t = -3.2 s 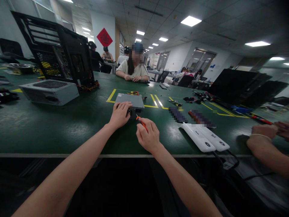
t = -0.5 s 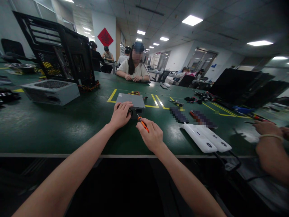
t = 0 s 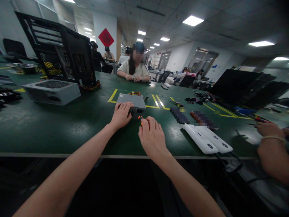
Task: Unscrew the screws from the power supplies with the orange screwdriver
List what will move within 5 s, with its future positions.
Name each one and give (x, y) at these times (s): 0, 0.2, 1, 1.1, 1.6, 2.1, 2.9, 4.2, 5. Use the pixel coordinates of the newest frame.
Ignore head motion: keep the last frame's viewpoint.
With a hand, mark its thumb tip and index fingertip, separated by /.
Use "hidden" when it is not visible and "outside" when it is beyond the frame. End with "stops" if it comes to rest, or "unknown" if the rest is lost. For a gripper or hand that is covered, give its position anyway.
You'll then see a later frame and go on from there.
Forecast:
right hand: (141, 126)/(141, 121) (139, 127)/(140, 122) (141, 129)/(141, 122) (140, 130)/(138, 123) (138, 130)/(137, 123) (135, 129)/(134, 126) (137, 128)/(141, 125) (140, 129)/(141, 124) (138, 130)/(138, 123)

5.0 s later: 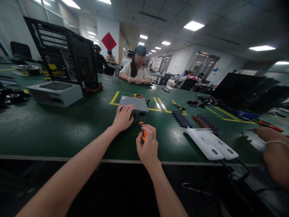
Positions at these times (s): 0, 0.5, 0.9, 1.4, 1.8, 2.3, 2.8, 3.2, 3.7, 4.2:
orange and black screwdriver: (142, 128) (144, 128) (143, 129) (139, 132) stops
right hand: (141, 134)/(141, 127) (140, 135)/(143, 129) (141, 132)/(143, 131) (139, 129)/(138, 132) (138, 129)/(136, 132) (138, 130)/(137, 131) (138, 130)/(136, 130) (139, 129)/(134, 129) stops

